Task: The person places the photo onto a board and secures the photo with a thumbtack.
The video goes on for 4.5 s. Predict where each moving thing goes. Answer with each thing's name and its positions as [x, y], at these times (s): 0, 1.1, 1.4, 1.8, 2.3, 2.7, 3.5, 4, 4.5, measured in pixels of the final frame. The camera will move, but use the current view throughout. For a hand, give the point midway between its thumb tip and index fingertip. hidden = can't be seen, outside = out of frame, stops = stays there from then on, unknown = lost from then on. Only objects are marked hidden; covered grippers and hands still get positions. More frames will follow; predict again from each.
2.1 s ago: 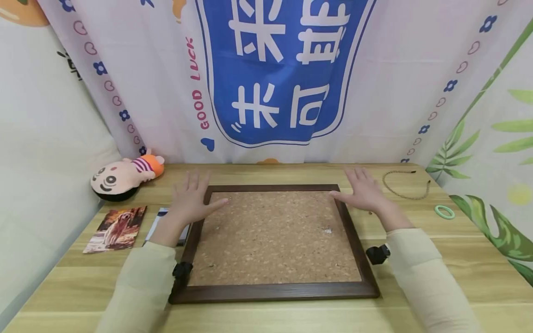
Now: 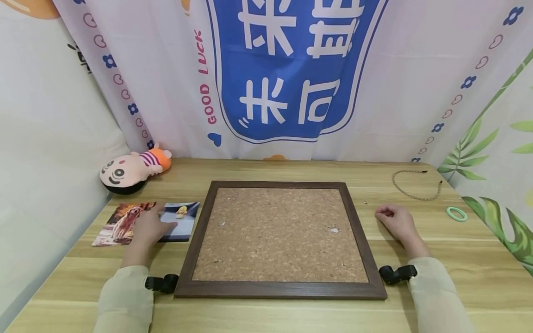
blue photo of a yellow toy: [177, 221] [174, 222] [167, 218] [174, 207] [212, 197] [252, 195] [291, 201] [321, 200] [327, 205]
small red thumbtack: hidden hidden hidden [376, 205] [374, 201] [368, 195] [354, 184] [346, 176] [336, 178]
left hand: [164, 214] [156, 214] [148, 209] [155, 200] [192, 189] [233, 185] [273, 189] [300, 190] [307, 197]
right hand: [370, 212] [371, 208] [370, 209] [370, 206] [367, 201] [360, 195] [346, 185] [337, 176] [328, 178]

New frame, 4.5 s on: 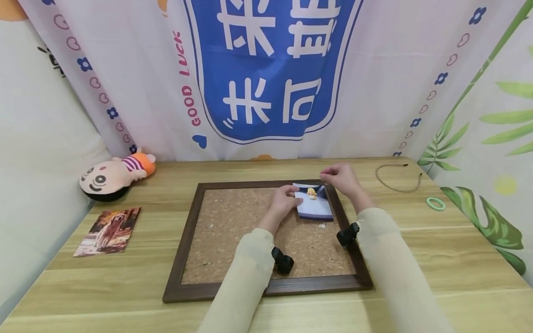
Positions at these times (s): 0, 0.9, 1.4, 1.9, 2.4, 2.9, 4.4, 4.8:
small red thumbtack: [321, 175] [317, 185] [316, 188] [313, 188] stops
right hand: [314, 175] [310, 185] [309, 188] [306, 187] [303, 187] [303, 189] [304, 186] [307, 180]

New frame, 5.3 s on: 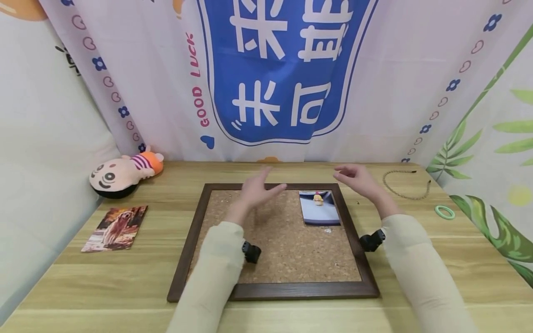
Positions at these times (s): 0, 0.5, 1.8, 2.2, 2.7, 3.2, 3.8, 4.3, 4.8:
photo of a dog: [116, 228] [116, 228] [123, 226] [122, 230] [131, 230] [142, 211] [188, 193] [214, 195] [228, 204]
small metal thumbtack: [358, 203] [358, 203] [357, 202] [357, 202] [364, 200] [360, 192] [335, 173] [289, 174] [255, 189]
left hand: [271, 175] [209, 173] [116, 221] [112, 226] [111, 227] [124, 204] [168, 190] [195, 193] [210, 200]
right hand: [327, 172] [348, 180] [350, 201] [350, 200] [356, 199] [354, 193] [325, 174] [281, 174] [248, 189]

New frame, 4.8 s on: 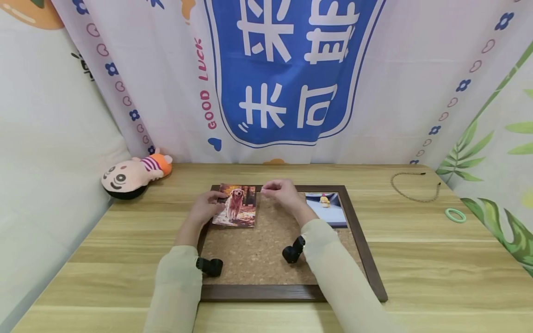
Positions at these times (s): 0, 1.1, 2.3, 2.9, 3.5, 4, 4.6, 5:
small metal thumbtack: [261, 191] [250, 204] [247, 193] [239, 193] stops
left hand: [218, 201] [220, 209] [231, 210] unknown
right hand: [255, 190] [243, 205] [239, 194] [232, 193] stops

